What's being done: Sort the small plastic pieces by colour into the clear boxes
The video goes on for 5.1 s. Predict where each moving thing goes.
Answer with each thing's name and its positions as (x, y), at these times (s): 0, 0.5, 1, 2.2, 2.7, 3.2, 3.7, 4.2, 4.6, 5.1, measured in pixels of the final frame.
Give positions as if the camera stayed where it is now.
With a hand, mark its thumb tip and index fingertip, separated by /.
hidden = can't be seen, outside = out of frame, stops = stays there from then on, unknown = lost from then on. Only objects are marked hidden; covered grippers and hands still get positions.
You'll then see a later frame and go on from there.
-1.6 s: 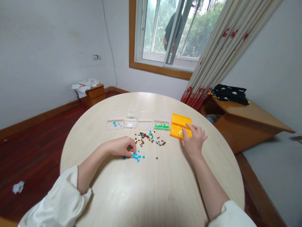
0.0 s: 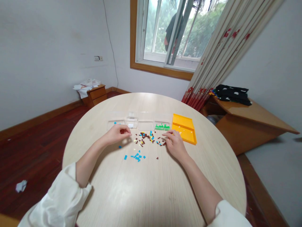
left hand: (131, 134)/(129, 136) (137, 161)/(139, 155) (135, 156)/(137, 158) (117, 121)/(118, 121) (116, 124)/(116, 123) (116, 124)/(116, 123) (126, 126)/(122, 130) (127, 140)/(134, 142) (126, 142)/(133, 145) (127, 147)/(136, 150)
right hand: (167, 138)/(161, 136) (158, 142)/(150, 137) (156, 143)/(154, 144) (155, 145)/(156, 147) (155, 145)/(156, 147) (162, 137)/(161, 139) (186, 130)/(185, 126) (157, 141)/(151, 140) (146, 150)/(140, 146) (146, 150)/(140, 146)

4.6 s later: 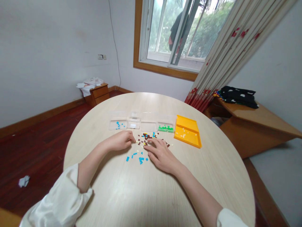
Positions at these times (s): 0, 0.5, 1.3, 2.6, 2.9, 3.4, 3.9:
left hand: (129, 143)/(136, 146) (129, 149)/(139, 152) (131, 142)/(138, 144) (127, 146)/(135, 148) (127, 152)/(141, 151) (131, 145)/(140, 145) (130, 146)/(138, 147)

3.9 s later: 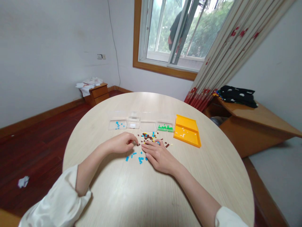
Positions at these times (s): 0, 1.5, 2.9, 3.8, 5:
small blue plastic tile: hidden hidden hidden (122, 148) (124, 131)
left hand: (130, 146)/(138, 146) (132, 153)/(131, 153) (130, 153)/(132, 155) (116, 125)/(118, 124) (124, 133)/(124, 133)
right hand: (146, 154)/(139, 150) (168, 160)/(161, 164) (162, 149)/(156, 148) (160, 161)/(157, 164) (163, 157)/(158, 160)

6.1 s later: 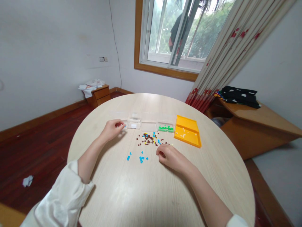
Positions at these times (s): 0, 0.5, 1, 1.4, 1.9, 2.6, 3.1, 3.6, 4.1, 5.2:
blue rectangular plastic piece: (128, 158) (128, 158) (128, 158) (128, 158) (130, 157) (132, 152) (121, 123) hidden hidden hidden
bunch of blue plastic pieces: (142, 160) (142, 160) (142, 160) (142, 160) (142, 160) (142, 160) (142, 160) (142, 160) (142, 160) (142, 153)
bunch of cream plastic pieces: (158, 156) (164, 148) (190, 134) (196, 131) (193, 130) hidden hidden hidden hidden hidden
left hand: (125, 125)/(124, 127) (130, 143)/(129, 144) (129, 144)/(128, 145) (127, 158)/(132, 151) (129, 159)/(131, 158) (130, 152)/(130, 151) (121, 123)/(121, 123) (124, 124)/(125, 121) (141, 164)/(145, 156) (141, 155)/(143, 153)
right hand: (163, 155)/(157, 157) (168, 148)/(164, 149) (190, 135)/(188, 135) (196, 132)/(194, 130) (193, 133)/(191, 130) (192, 133)/(190, 130) (183, 134)/(182, 129) (182, 132)/(188, 121) (176, 139)/(174, 138) (164, 139)/(159, 134)

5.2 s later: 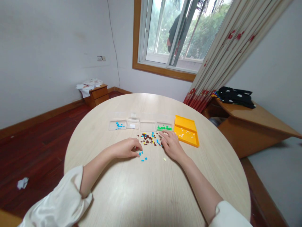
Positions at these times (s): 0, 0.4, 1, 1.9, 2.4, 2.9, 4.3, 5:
bunch of blue plastic pieces: (141, 153) (141, 153) (118, 120) hidden hidden hidden hidden hidden
left hand: (140, 156)/(142, 153) (139, 154)/(141, 155) (118, 122)/(119, 120) (134, 146)/(134, 145) (132, 156)/(135, 154) (132, 156)/(134, 154) (136, 137)/(131, 141) (142, 153)/(144, 154)
right hand: (163, 139)/(158, 134) (160, 139)/(156, 135) (164, 138)/(163, 140) (165, 138)/(164, 140) (171, 133)/(169, 134) (195, 129)/(194, 125) (160, 140)/(154, 136) (158, 142)/(154, 143)

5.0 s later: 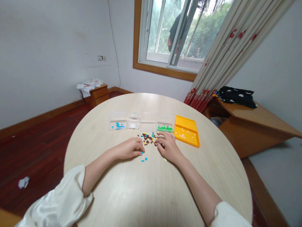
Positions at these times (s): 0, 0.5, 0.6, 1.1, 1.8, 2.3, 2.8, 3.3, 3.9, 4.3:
blue square plastic piece: (146, 159) (146, 159) (146, 159) (146, 159) (146, 159) (146, 159) (145, 161) (147, 154) (148, 151) (148, 151)
narrow blue plastic piece: (143, 161) (143, 161) (143, 161) (143, 161) (143, 161) (143, 161) (144, 161) (143, 154) (115, 117) (115, 119)
tiny blue corner piece: (142, 153) (117, 125) hidden hidden hidden hidden hidden hidden hidden hidden
left hand: (142, 154)/(144, 154) (124, 123)/(125, 122) (118, 119)/(119, 118) (117, 120)/(117, 118) (142, 147)/(140, 147) (143, 164)/(149, 159) (145, 161)/(144, 162) (144, 153)/(143, 155) (113, 118)/(114, 118) (113, 118)/(113, 118)
right hand: (158, 142)/(155, 143) (157, 143)/(155, 144) (157, 143)/(155, 144) (161, 139)/(160, 140) (184, 130)/(184, 132) (190, 129)/(190, 126) (185, 130)/(185, 126) (183, 131)/(182, 126) (179, 133)/(176, 132) (180, 135)/(175, 134)

